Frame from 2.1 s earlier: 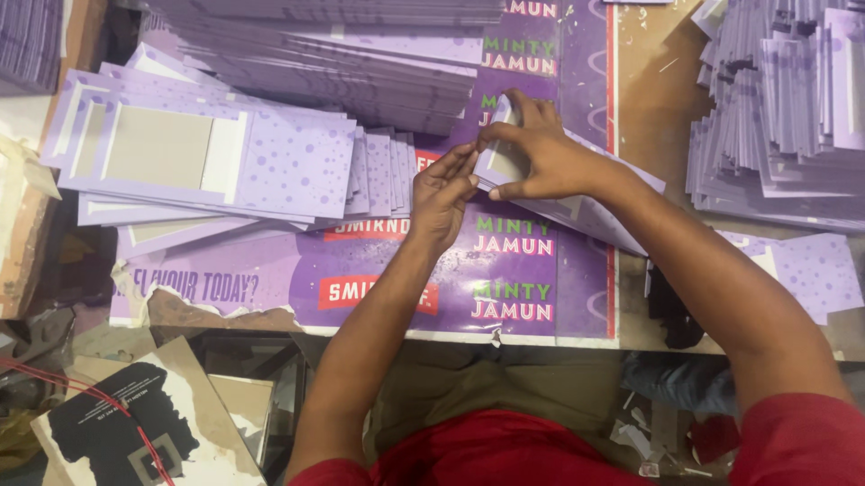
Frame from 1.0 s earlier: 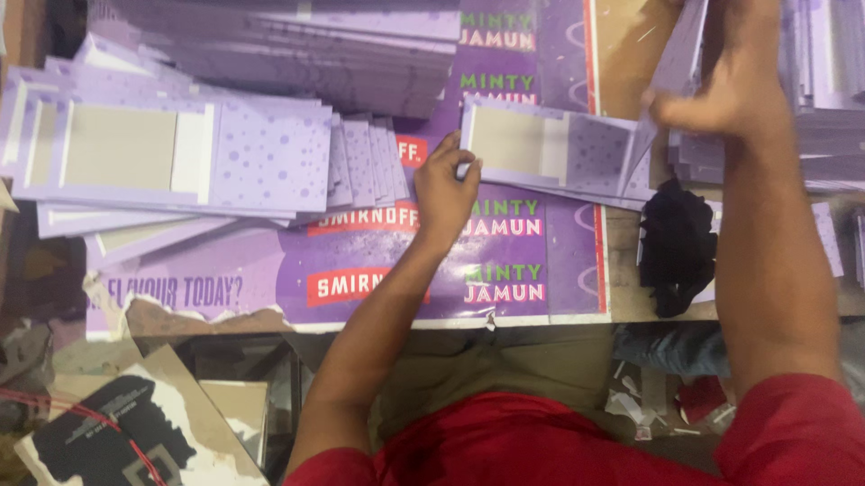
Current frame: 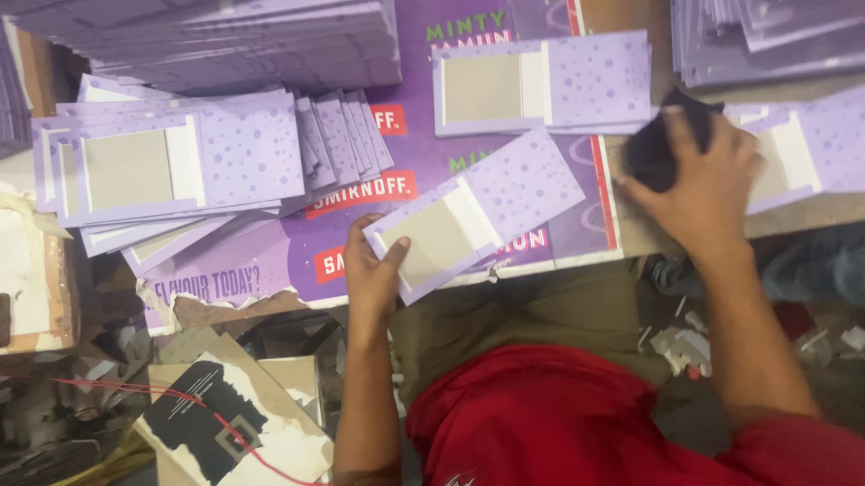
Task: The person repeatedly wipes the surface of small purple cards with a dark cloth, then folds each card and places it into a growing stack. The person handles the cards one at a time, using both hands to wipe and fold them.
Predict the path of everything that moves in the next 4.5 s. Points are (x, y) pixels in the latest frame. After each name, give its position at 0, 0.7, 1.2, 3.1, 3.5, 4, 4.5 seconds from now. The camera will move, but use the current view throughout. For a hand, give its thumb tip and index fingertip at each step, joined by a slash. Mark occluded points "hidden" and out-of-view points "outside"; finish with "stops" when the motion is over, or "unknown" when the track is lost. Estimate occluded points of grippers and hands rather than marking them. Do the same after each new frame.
dark cloth: (669, 142) (538, 151) (489, 211) (738, 175) stops
purple dotted card: (473, 213) (446, 233) (418, 224) (420, 259) (438, 261) (406, 257) (443, 227)
left hand: (404, 239)/(383, 217) (375, 271)/(358, 256) (385, 316)/(382, 307) (337, 270)/(331, 263) (397, 244)/(383, 230) (332, 280)/(322, 267) (408, 221)/(380, 189)
right hand: (658, 168)/(686, 127) (535, 154)/(556, 125) (490, 245)/(476, 230) (483, 210)/(484, 163) (506, 168)/(468, 161) (471, 181)/(436, 162) (446, 197)/(409, 181)

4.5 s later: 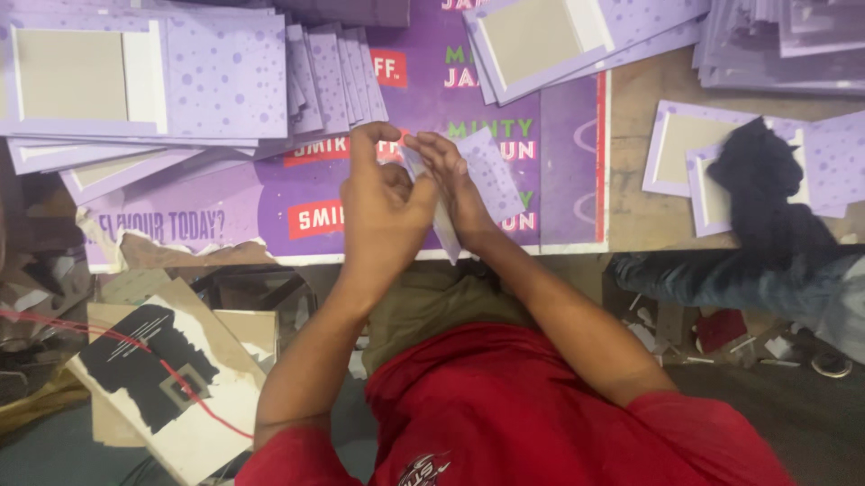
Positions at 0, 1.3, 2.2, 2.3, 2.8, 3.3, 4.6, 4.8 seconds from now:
purple dotted card: (457, 189) (425, 188) (425, 188) (421, 196) (411, 218) (440, 207) (141, 86) (141, 86)
purple dotted card: (581, 24) (581, 24) (581, 24) (581, 24) (581, 24) (581, 24) (581, 24) (672, 6)
left hand: (423, 178)/(398, 137) (441, 226)/(447, 210) (441, 243)/(448, 220) (424, 203)/(425, 182) (433, 197)/(398, 122) (440, 206)/(422, 160) (450, 110)/(430, 103) (552, 100)/outside
right hand: (465, 158)/(424, 133) (479, 174)/(505, 129) (476, 175)/(501, 132) (476, 177)/(501, 133) (465, 220)/(467, 172) (505, 195)/(512, 170) (607, 127)/(633, 93) (575, 100)/(599, 72)

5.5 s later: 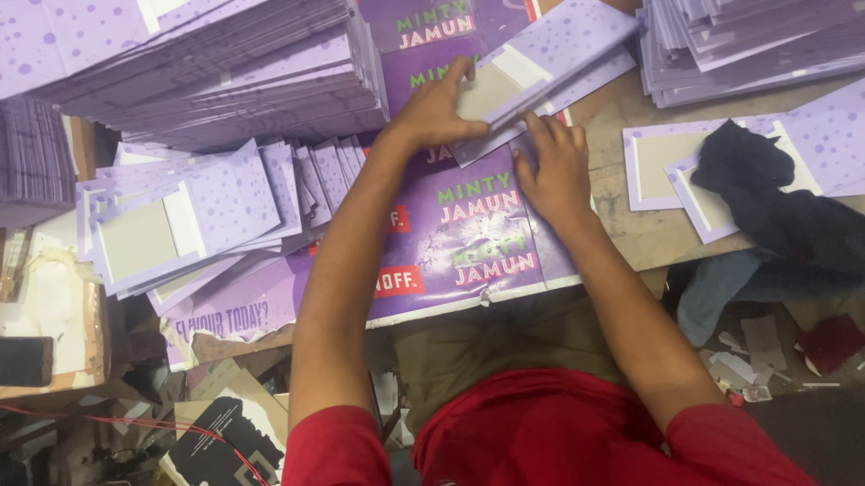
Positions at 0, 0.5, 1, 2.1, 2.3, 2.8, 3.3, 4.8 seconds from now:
dark cloth: (760, 182) (760, 182) (760, 182) (530, 269) (542, 256) (571, 237) (469, 229) (642, 225)
purple dotted card: (541, 70) (540, 65) (511, 50) (442, 268) (431, 266) (406, 277) (429, 278) (447, 234)
left hand: (479, 131)/(467, 81) (458, 121)/(473, 88) (443, 128)/(468, 78) (416, 330)/(390, 236) (418, 331)/(389, 237) (356, 347)/(363, 319) (396, 326)/(397, 337) (400, 228)/(414, 215)
right hand: (518, 154)/(526, 113) (511, 164)/(521, 118) (504, 177)/(516, 130) (452, 277)/(490, 253) (459, 261)/(475, 224) (556, 269)/(584, 242) (455, 269)/(438, 243) (438, 211)/(429, 204)

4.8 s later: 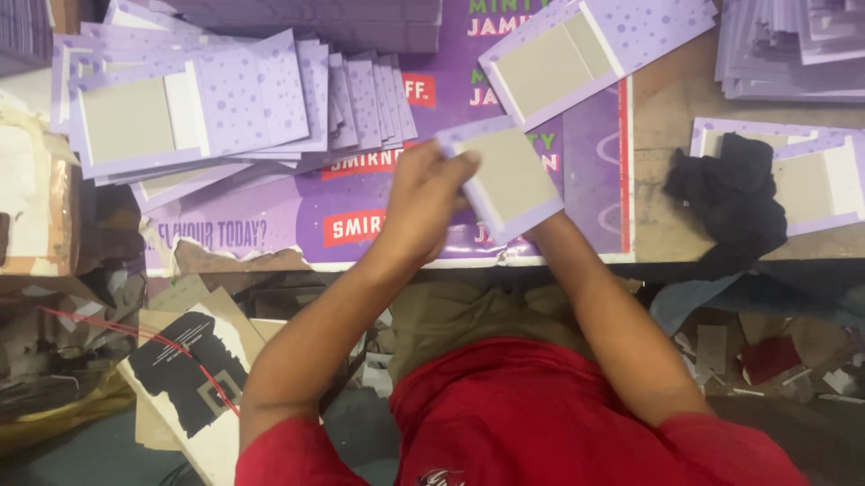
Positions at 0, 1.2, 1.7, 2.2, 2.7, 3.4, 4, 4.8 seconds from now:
purple dotted card: (500, 178) (445, 202) (433, 217) (448, 206) (436, 217) (408, 224) (450, 206) (193, 120)
left hand: (473, 158)/(486, 147) (393, 186)/(363, 167) (362, 226)/(360, 211) (365, 224)/(365, 207) (480, 235)/(462, 194) (438, 245)/(411, 206) (381, 248)/(306, 232) (410, 166)/(393, 135)
right hand: (488, 153)/(473, 146) (480, 155)/(456, 145) (497, 191)/(497, 160) (527, 187)/(519, 151) (513, 192)/(509, 160) (442, 267)/(454, 220) (517, 196)/(525, 160) (562, 84)/outside

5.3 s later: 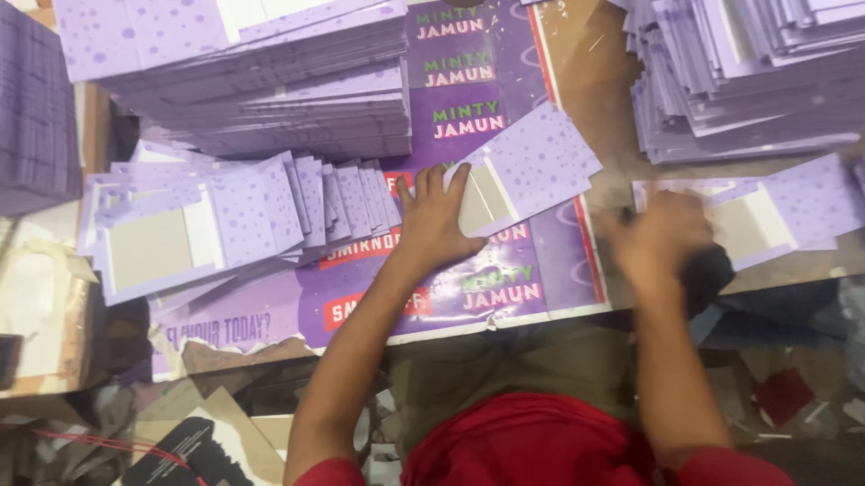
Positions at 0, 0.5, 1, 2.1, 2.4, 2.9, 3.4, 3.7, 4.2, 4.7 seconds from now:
dark cloth: (696, 263) (527, 258) (564, 203) (619, 209) (641, 212) stops
purple dotted card: (507, 182) (472, 255) (453, 264) (427, 279) (457, 277) (443, 281) (502, 250) (433, 296) (436, 297) (463, 270)
left hand: (483, 241)/(460, 164) (456, 324)/(421, 254) (416, 329)/(399, 272) (364, 329)/(367, 315) (410, 337)/(408, 321) (393, 298)/(345, 273) (491, 240)/(485, 220) (356, 321)/(336, 308) (488, 290)/(479, 252) (466, 291)/(452, 259)
right hand: (594, 218)/(654, 190) (515, 266)/(516, 243) (544, 178)/(558, 160) (614, 194)/(634, 172) (565, 210)/(550, 196) (509, 263)/(500, 246) (499, 264)/(499, 249) (495, 270)/(488, 251) (500, 264)/(510, 252) (535, 250)/(531, 233)

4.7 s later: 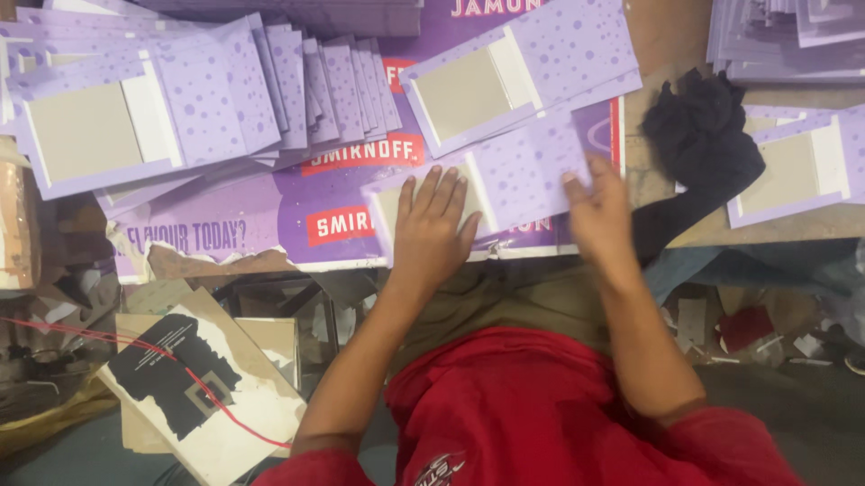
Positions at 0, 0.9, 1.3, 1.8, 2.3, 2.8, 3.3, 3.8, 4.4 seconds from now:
purple dotted card: (480, 186) (486, 180) (471, 187) (469, 193) (468, 196) (466, 190) (460, 201) (459, 196) (457, 193)
left hand: (479, 210)/(467, 172) (487, 218)/(453, 168) (415, 219)/(357, 196) (406, 219)/(390, 223) (400, 226)/(392, 225) (401, 227)/(394, 224) (395, 232)/(391, 215) (396, 235)/(391, 214) (386, 227)/(382, 212)
right hand: (564, 170)/(561, 149) (589, 176)/(638, 145) (487, 167)/(490, 159) (484, 154)/(494, 149) (478, 154)/(496, 154) (475, 160)/(495, 161) (473, 162)/(490, 163) (459, 148)/(482, 157) (502, 242)/(513, 223)

